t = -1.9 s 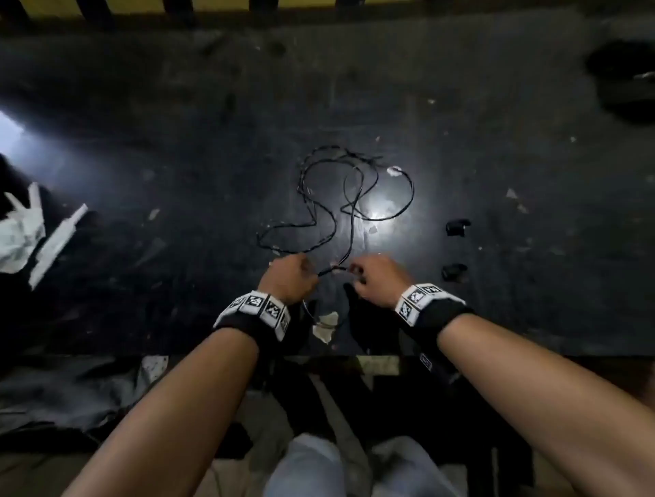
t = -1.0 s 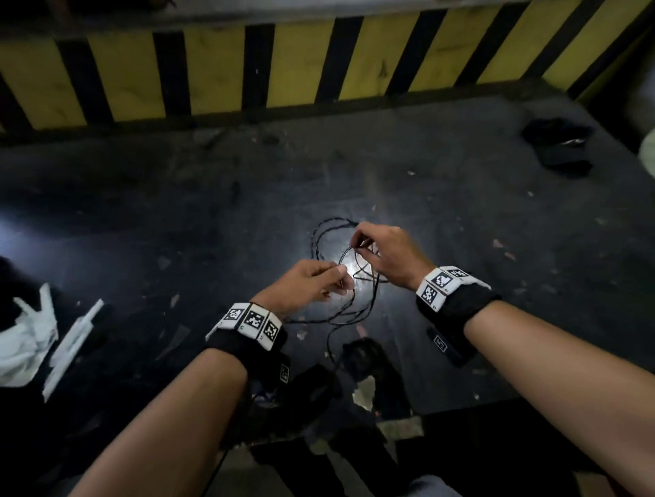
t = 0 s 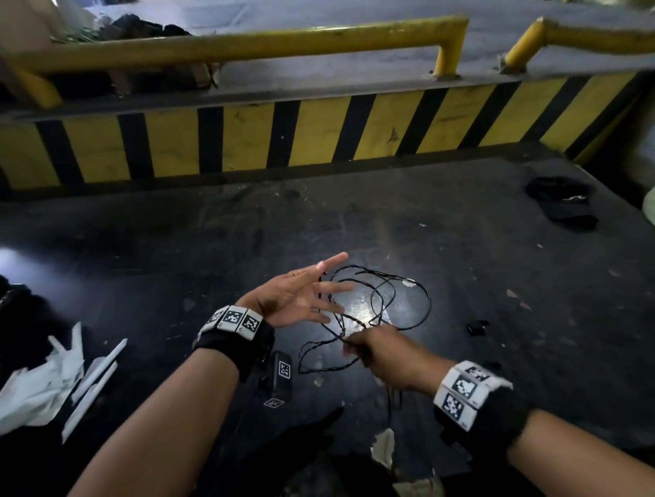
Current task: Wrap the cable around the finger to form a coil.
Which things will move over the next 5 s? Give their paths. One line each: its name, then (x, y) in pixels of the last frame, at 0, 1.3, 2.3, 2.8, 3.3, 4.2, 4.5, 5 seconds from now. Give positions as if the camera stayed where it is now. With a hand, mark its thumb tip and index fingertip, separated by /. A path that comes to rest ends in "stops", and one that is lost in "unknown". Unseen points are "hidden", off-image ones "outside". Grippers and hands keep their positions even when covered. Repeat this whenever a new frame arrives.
black braided cable: (360, 313) (345, 321) (350, 329) (344, 339) (333, 304) (325, 321) (337, 330) (344, 340)
left hand: (329, 265)/(346, 258) (337, 263)/(369, 252) (335, 293)/(353, 287) (343, 305)/(369, 308) (330, 261)/(360, 256) (326, 287)/(345, 289) (343, 306)/(362, 306) (350, 312)/(382, 315)
right hand: (353, 346)/(343, 353) (347, 332)/(347, 337) (332, 266)/(330, 258) (322, 265)/(330, 252) (336, 319)/(342, 329) (337, 308)/(335, 302) (330, 266)/(334, 254) (339, 266)/(343, 258)

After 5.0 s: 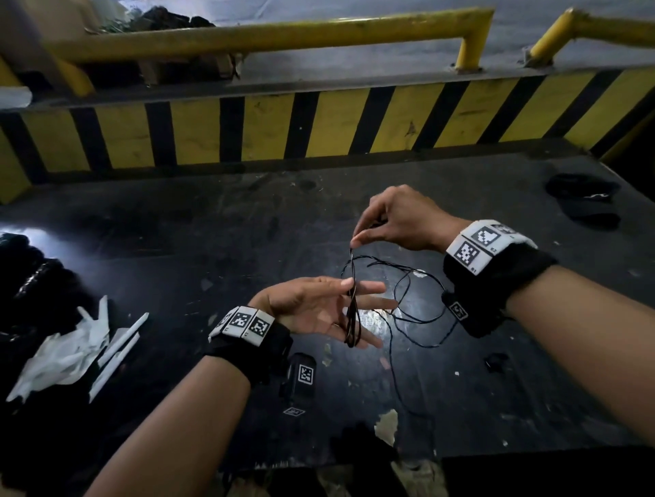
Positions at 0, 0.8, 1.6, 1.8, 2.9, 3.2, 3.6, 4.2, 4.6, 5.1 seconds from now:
black braided cable: (353, 313) (333, 274) (343, 302) (345, 306) (336, 266) (326, 272) (328, 286) (336, 311) (344, 308) (326, 268)
left hand: (360, 284)/(390, 290) (330, 232)/(353, 229) (349, 278)/(366, 282) (352, 281)/(371, 287) (335, 229)/(358, 228) (324, 240)/(344, 239) (330, 259)/(346, 263) (345, 287)/(363, 292) (347, 281)/(373, 287) (324, 237)/(351, 239)
right hand: (351, 244)/(355, 237) (335, 330)/(338, 335) (344, 257)/(343, 248) (338, 253)/(342, 240) (337, 329)/(334, 329) (328, 332)/(338, 334) (348, 289)/(344, 299) (342, 236)/(326, 241) (331, 237)/(323, 234) (341, 301)/(345, 316)

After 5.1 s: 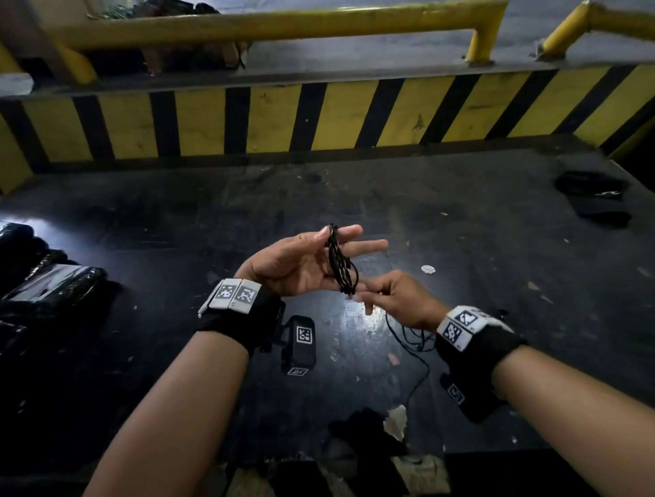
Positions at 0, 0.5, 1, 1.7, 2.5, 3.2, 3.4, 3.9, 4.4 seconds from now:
black braided cable: (342, 263) (325, 264) (331, 293) (351, 310) (338, 270) (324, 298) (329, 315) (337, 321) (335, 305)
left hand: (344, 231)/(370, 234) (323, 232)/(345, 233) (334, 264)/(348, 270) (356, 280)/(379, 289) (336, 233)/(366, 230) (327, 263)/(345, 262) (338, 284)/(351, 285) (343, 290)/(365, 300) (339, 279)/(369, 286)
right hand: (355, 297)/(359, 311) (336, 324)/(336, 326) (344, 273)/(342, 263) (339, 248)/(347, 232) (338, 318)/(339, 322) (348, 332)/(348, 332) (352, 294)/(351, 285) (328, 256)/(336, 246) (354, 257)/(350, 252)

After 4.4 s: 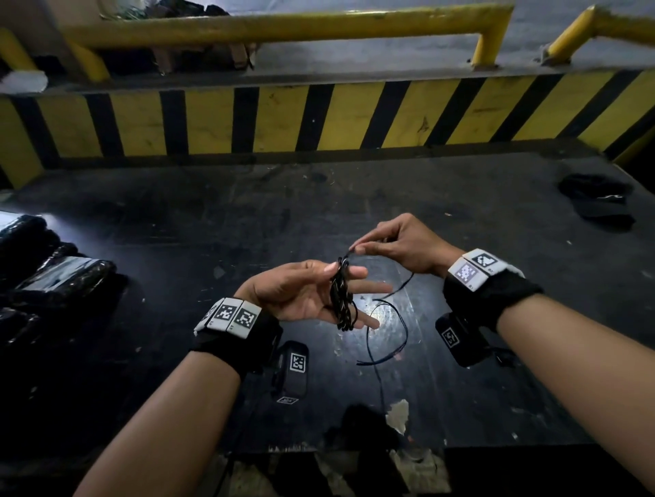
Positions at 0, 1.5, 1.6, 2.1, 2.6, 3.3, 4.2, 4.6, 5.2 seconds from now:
black braided cable: (343, 295) (334, 297) (336, 297) (334, 303) (339, 291) (330, 268) (345, 327) (337, 338) (336, 282)
left hand: (348, 268)/(376, 275) (342, 274)/(359, 279) (342, 273)/(361, 278) (343, 275)/(361, 283) (340, 264)/(368, 265) (331, 239)/(348, 240) (351, 302)/(368, 308) (342, 308)/(364, 314) (340, 255)/(361, 259)
right hand: (361, 250)/(357, 246) (336, 232)/(335, 228) (332, 228)/(332, 224) (335, 223)/(338, 218) (354, 265)/(350, 268) (343, 340)/(343, 342) (352, 277)/(345, 277) (342, 273)/(337, 271) (346, 346)/(344, 341)

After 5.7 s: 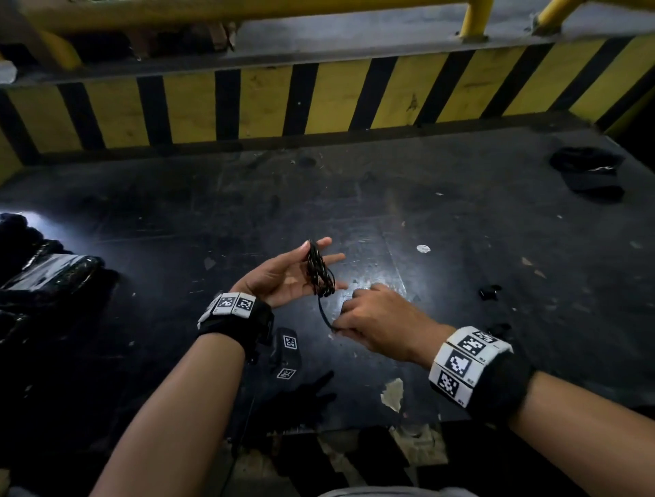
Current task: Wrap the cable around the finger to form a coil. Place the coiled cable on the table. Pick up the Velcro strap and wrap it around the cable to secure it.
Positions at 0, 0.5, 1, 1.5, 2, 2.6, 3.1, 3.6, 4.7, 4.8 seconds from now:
black braided cable: (319, 272) (333, 309) (344, 312) (359, 318) (427, 309) (498, 304) (512, 310) (512, 315) (477, 323) (478, 324)
left hand: (316, 242)/(334, 243) (341, 283)/(355, 290) (345, 284)/(346, 296) (361, 270)/(363, 305) (429, 272)/(421, 275) (486, 265)/(487, 277) (509, 288)/(507, 276) (506, 291)/(503, 295) (476, 301)/(474, 297) (476, 303)/(475, 299)
right hand: (338, 332)/(341, 335) (337, 281)/(339, 276) (349, 282)/(357, 284) (367, 288)/(377, 291) (439, 285)/(442, 286) (500, 297)/(503, 283) (514, 296)/(510, 284) (516, 300)/(509, 287) (503, 326)/(504, 325) (495, 328)/(501, 327)

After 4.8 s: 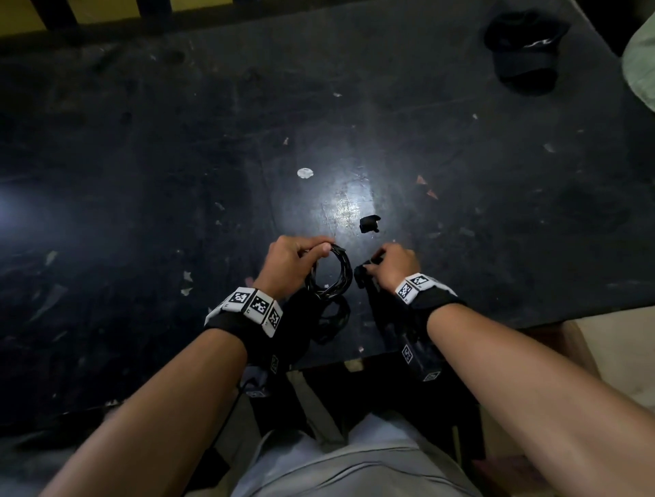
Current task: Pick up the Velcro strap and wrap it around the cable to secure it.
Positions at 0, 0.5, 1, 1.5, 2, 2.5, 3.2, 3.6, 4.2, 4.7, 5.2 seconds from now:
black braided cable: (330, 271) (325, 269) (323, 275) (321, 275) (321, 282) (326, 286) (348, 288) (372, 276) (413, 247) (423, 253) (413, 266)
black Velcro strap: (364, 272) (358, 245) (341, 244) (335, 246) (331, 259) (334, 267) (358, 264) (391, 258) (441, 233) (451, 240) (440, 254)
black Velcro strap: (369, 223) (369, 223) (369, 223) (369, 223) (369, 223) (369, 223) (369, 223) (369, 223) (374, 223) (371, 224) (360, 261)
left hand: (327, 247)/(331, 241) (323, 244)/(328, 238) (327, 247)/(333, 241) (323, 248)/(329, 240) (325, 255)/(328, 245) (333, 258)/(335, 248) (337, 273)/(345, 258) (369, 263)/(378, 248) (378, 212)/(374, 212) (371, 222)/(369, 224) (352, 265)/(365, 266)
right hand: (366, 267)/(374, 263) (345, 258)/(348, 248) (339, 252)/(344, 247) (342, 230)/(339, 242) (334, 257)/(334, 253) (338, 273)/(343, 258) (356, 273)/(354, 265) (384, 269)/(386, 259) (430, 238)/(435, 233) (439, 245)/(444, 240) (429, 259)/(435, 253)

